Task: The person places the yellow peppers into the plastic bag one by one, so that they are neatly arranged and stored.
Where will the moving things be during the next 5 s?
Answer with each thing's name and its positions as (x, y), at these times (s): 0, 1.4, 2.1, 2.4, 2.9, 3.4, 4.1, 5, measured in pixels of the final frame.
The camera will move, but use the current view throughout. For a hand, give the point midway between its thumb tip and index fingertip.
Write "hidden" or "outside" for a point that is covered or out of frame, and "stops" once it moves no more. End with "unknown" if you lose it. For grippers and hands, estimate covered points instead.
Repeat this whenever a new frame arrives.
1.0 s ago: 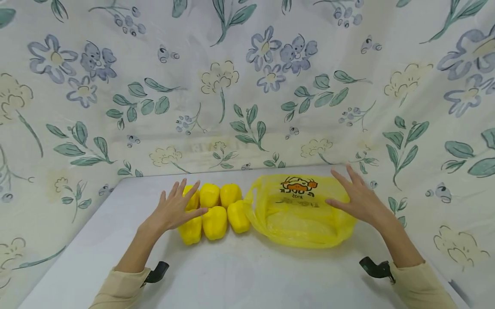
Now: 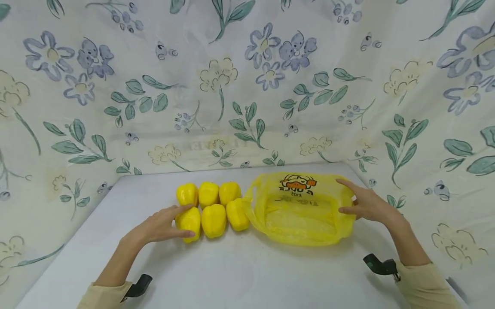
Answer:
yellow bell pepper: (189, 225) (185, 213) (210, 194) (229, 190) (265, 190) (293, 197) (312, 201) (321, 199)
left hand: (188, 219) (183, 212) (209, 194) (227, 191) (263, 193) (291, 199) (310, 202) (319, 198)

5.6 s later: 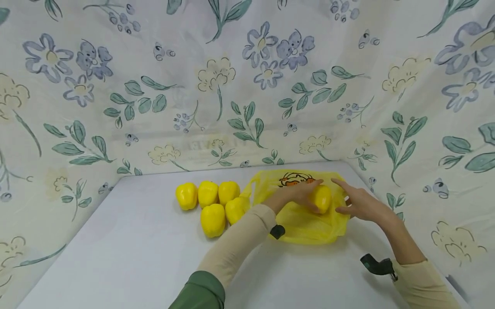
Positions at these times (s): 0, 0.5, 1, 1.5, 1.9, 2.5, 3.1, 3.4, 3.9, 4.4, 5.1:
yellow bell pepper: (213, 221) (213, 221) (213, 221) (213, 221) (213, 221) (213, 221) (211, 221) (211, 220) (211, 218) (209, 210) (217, 199)
left hand: (317, 195) (304, 192) (286, 197) (253, 195) (227, 198) (210, 210) (210, 219) (211, 218) (209, 216) (206, 208) (216, 199)

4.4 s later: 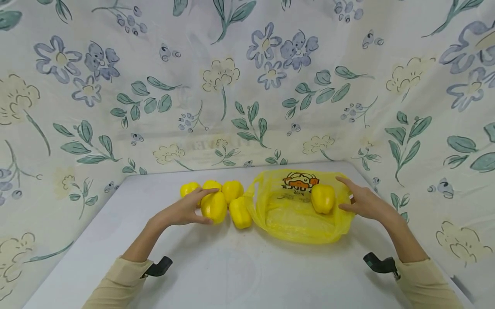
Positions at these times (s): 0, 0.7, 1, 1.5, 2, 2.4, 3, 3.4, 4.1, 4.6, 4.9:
yellow bell pepper: (214, 207) (222, 196) (236, 193) (262, 194) (281, 195) (295, 196) (301, 196) stops
left hand: (211, 207) (220, 198) (234, 194) (259, 196) (279, 197) (293, 198) (299, 195) (298, 192) (296, 191) (266, 186) (241, 190)

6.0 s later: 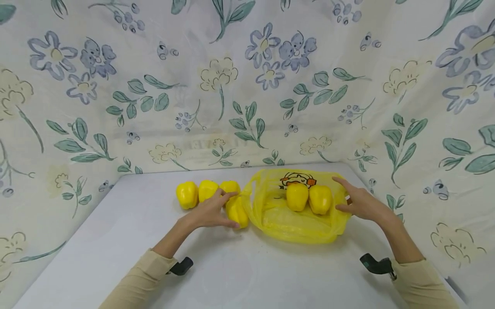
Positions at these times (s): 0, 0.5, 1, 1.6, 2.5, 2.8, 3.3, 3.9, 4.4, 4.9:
yellow bell pepper: (237, 213) (239, 213) (232, 216) (232, 215) (227, 195) (230, 188) (244, 182) (271, 191) (278, 195) (277, 193)
left hand: (234, 210) (237, 212) (231, 214) (231, 214) (225, 195) (226, 187) (241, 182) (269, 192) (276, 194) (274, 192)

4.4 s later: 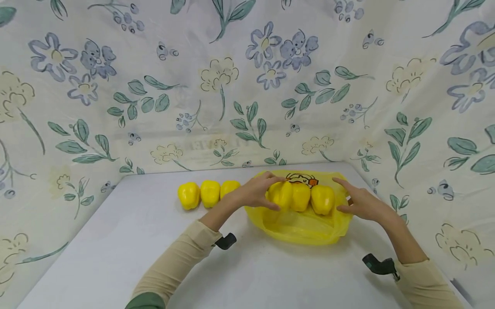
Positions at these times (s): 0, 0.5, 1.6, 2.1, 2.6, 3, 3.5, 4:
left hand: (278, 195) (276, 193) (273, 191) (261, 187) (224, 185) (198, 190) (190, 190) (186, 193)

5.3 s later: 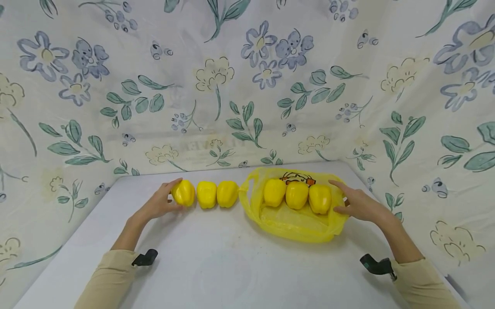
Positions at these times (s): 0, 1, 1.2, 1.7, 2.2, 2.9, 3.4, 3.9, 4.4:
yellow bell pepper: (183, 193) (192, 184) (202, 186) (222, 184) (251, 185) (297, 197) (312, 204) (319, 212) (323, 218)
left hand: (178, 193) (188, 186) (196, 186) (218, 184) (247, 187) (294, 198) (309, 205) (317, 212) (319, 217)

